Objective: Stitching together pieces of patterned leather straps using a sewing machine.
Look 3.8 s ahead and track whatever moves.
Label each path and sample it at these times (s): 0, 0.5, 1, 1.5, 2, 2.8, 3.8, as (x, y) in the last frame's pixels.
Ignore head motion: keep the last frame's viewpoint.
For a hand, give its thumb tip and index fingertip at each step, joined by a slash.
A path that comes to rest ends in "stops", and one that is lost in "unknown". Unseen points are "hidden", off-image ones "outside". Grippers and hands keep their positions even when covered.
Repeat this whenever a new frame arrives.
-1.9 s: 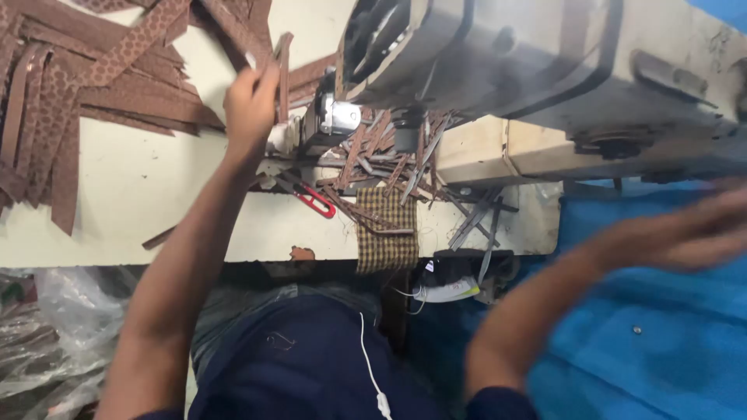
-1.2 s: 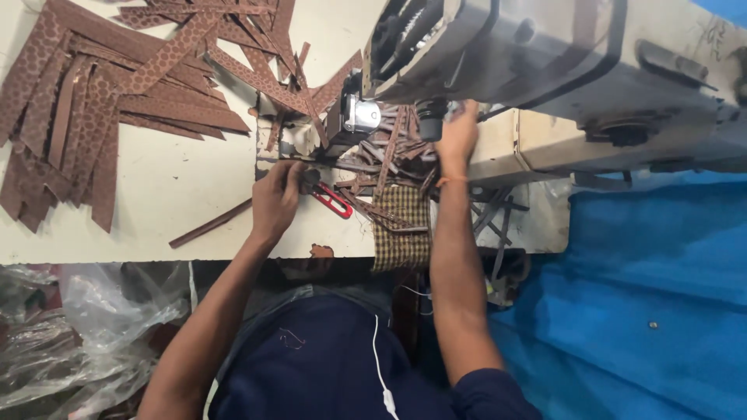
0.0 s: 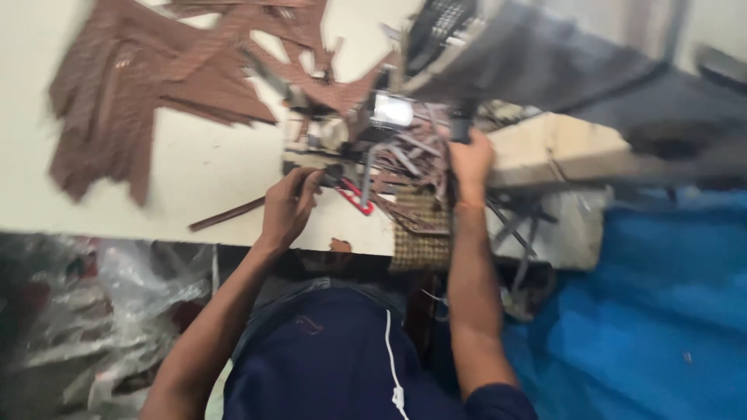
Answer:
V-shaped patterned leather strap: hidden hidden (109, 39) (324, 216) (394, 234) (382, 226) (365, 211)
thin leather strip: hidden (444, 206) (418, 182) (449, 185) (378, 243) (365, 250) (354, 237)
left hand: (316, 176)/(318, 172) (111, 52)/(93, 38) (115, 58)/(82, 24) (289, 212)/(299, 197) (371, 222)/(377, 201) (360, 215)/(365, 213) (347, 203)/(353, 199)
right hand: (448, 131)/(461, 136) (441, 200)/(440, 191) (426, 197)/(425, 188) (452, 192)/(456, 185) (386, 234)/(382, 224) (365, 242)/(366, 215) (355, 252)/(362, 244)

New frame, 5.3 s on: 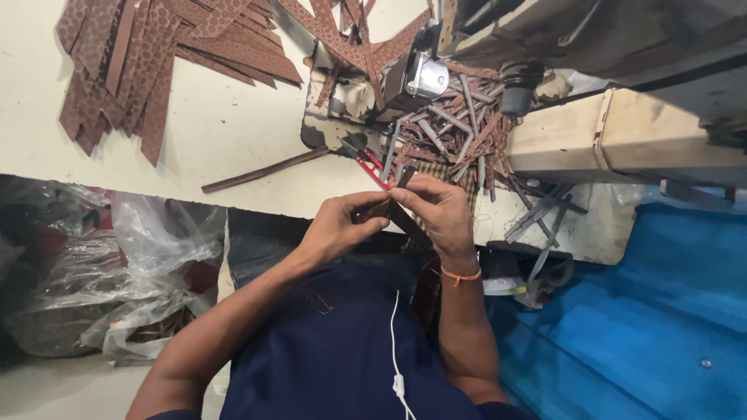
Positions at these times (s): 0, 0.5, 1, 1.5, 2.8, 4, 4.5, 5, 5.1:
V-shaped patterned leather strap: (397, 212) (397, 217) (395, 219) (398, 220) (417, 125) (420, 76) (424, 65) (400, 85) (400, 85)
thin leather strip: (394, 194) (392, 193) (392, 194) (397, 191) (416, 93) (405, 28) (399, 23) (425, 69) (425, 69)
left hand: (385, 222)/(389, 196) (384, 220)/(389, 198) (381, 218)/(376, 201) (387, 215)/(380, 204) (409, 110)/(393, 82) (398, 78)/(390, 44) (388, 71)/(391, 42) (364, 134)/(368, 109) (341, 91)/(332, 60)
right hand: (397, 195)/(395, 192) (394, 199)/(397, 188) (394, 199)/(407, 175) (400, 185)/(417, 162) (406, 135)/(427, 104) (426, 109)/(426, 62) (441, 148)/(449, 136) (357, 169)/(361, 141) (363, 159)/(369, 157)

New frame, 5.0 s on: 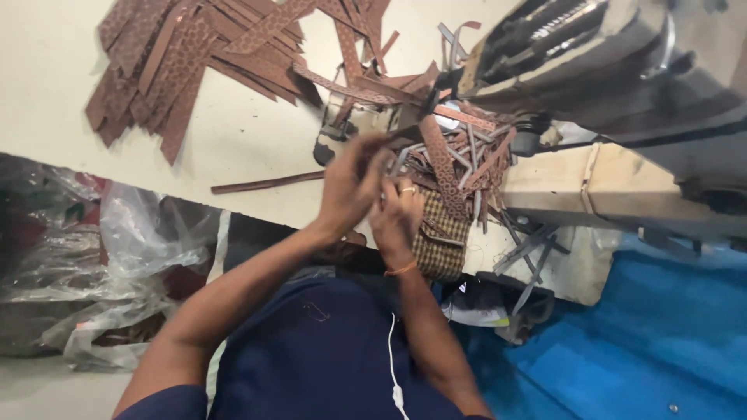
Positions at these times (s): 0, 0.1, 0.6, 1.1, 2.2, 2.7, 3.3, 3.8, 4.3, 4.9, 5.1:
red thread snips: (394, 189) (396, 189) (404, 187) (391, 183) (366, 193) stops
V-shaped patterned leather strap: (430, 128) (430, 128) (431, 117) (430, 118) (424, 82) (420, 54) (396, 93) stops
thin leather strip: (458, 114) (458, 114) (458, 114) (458, 114) (444, 78) hidden hidden hidden hidden hidden hidden
V-shaped patterned leather strap: hidden hidden hidden hidden hidden hidden hidden (227, 2) (384, 200) (401, 213) (401, 213)
thin leather strip: hidden hidden hidden hidden hidden hidden hidden (527, 198) (397, 234) (417, 228) (415, 228)
left hand: (390, 163)/(396, 141) (374, 123)/(370, 96) (382, 138)/(382, 119) (401, 31)/(401, 12) (422, 131)/(429, 98) (402, 54)/(400, 72) outside/(188, 1) outside (359, 193)/(358, 192) (302, 138)/(299, 135) (374, 201)/(373, 172)
right hand: (374, 193)/(381, 169) (380, 185)/(386, 184) (412, 171)/(398, 180) (388, 186)/(384, 185) unknown

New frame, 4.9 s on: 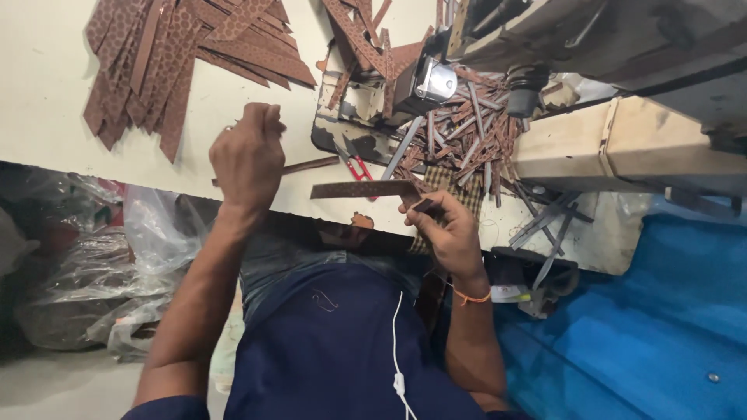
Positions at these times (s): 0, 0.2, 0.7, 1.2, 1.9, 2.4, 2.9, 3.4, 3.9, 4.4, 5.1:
V-shaped patterned leather strap: (399, 189) (400, 189) (414, 211) (411, 201) (413, 207) (408, 202) (407, 211) (412, 218) (409, 224) (424, 157) (417, 103)
thin leather strip: (418, 204) (414, 203) (460, 204) (395, 218) (396, 233) (412, 194) (413, 189) (414, 196) (413, 193) (417, 141) (390, 93)
left hand: (287, 119)/(283, 116) (367, 179)/(363, 148) (392, 194)/(398, 201) (388, 191)/(396, 183) (391, 196)/(398, 194) (394, 195)/(401, 188) (394, 215)/(400, 200) (393, 215)/(390, 206) (397, 218)/(389, 207) (419, 139)/(404, 119) (408, 88)/(395, 67)
right hand: (413, 213)/(413, 209) (410, 214)/(409, 209) (461, 195)/(461, 189) (398, 218)/(400, 198) (395, 214)/(394, 197) (412, 218)/(410, 205) (412, 201)/(415, 197) (418, 188)/(438, 182) (416, 183)/(437, 179) (413, 174)/(436, 144) (411, 119)/(429, 96)

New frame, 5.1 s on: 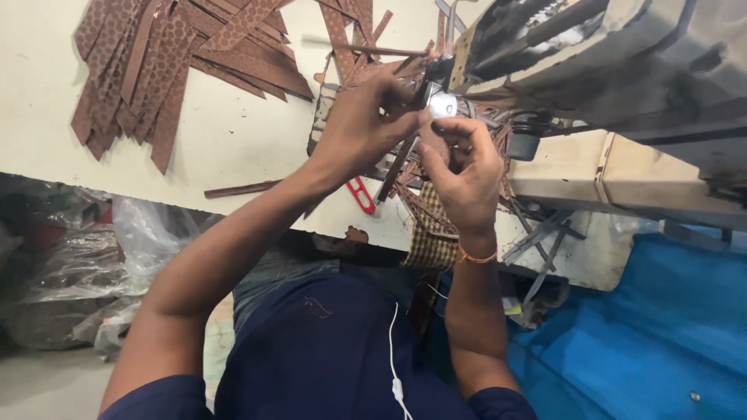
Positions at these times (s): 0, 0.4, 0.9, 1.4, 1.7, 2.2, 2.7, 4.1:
red thread snips: (361, 194) (361, 194) (361, 194) (382, 197) (391, 198) (403, 200) (388, 186) (368, 181)
V-shaped patterned leather strap: (427, 131) (439, 105) (443, 102) (452, 103) (431, 118) (431, 111) (429, 107) (433, 113)
thin leather strip: (411, 134) (427, 94) (420, 91) (424, 89) (455, 110) (455, 110) (455, 110) hidden
left hand: (420, 116)/(406, 94) (418, 115)/(416, 73) (407, 101)/(410, 79) (412, 92)/(413, 81) (407, 154)/(403, 135) (379, 88)/(391, 79) (348, 126)/(353, 108) (372, 33)/(371, 25)
right hand: (421, 147)/(440, 125) (437, 126)/(455, 96) (451, 184)/(461, 164) (346, 221)/(351, 205) (350, 201)/(366, 179) (406, 209)/(397, 206) (395, 166)/(376, 174) (361, 183)/(363, 186)

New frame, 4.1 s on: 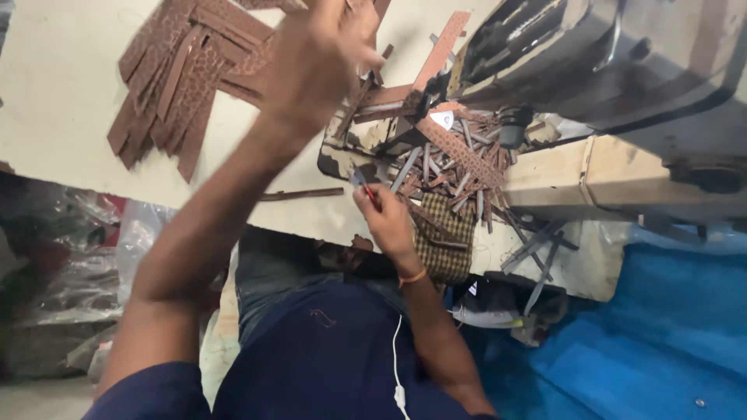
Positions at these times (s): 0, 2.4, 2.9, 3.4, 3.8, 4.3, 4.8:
red thread snips: (366, 190) (374, 203) stops
V-shaped patterned leather strap: (423, 119) (429, 60) (400, 55) (385, 97) stops
V-shaped patterned leather strap: hidden hidden hidden hidden hidden (328, 151) (392, 209)
thin leather strip: hidden hidden hidden hidden (456, 154) (462, 156) (396, 194)
left hand: (369, 52)/(369, 46) (422, 72)/(417, 93) (399, 61)/(402, 81) (339, 113)/(344, 118) (184, 3)/outside (284, 146)/(289, 135) (373, 213)/(372, 189)

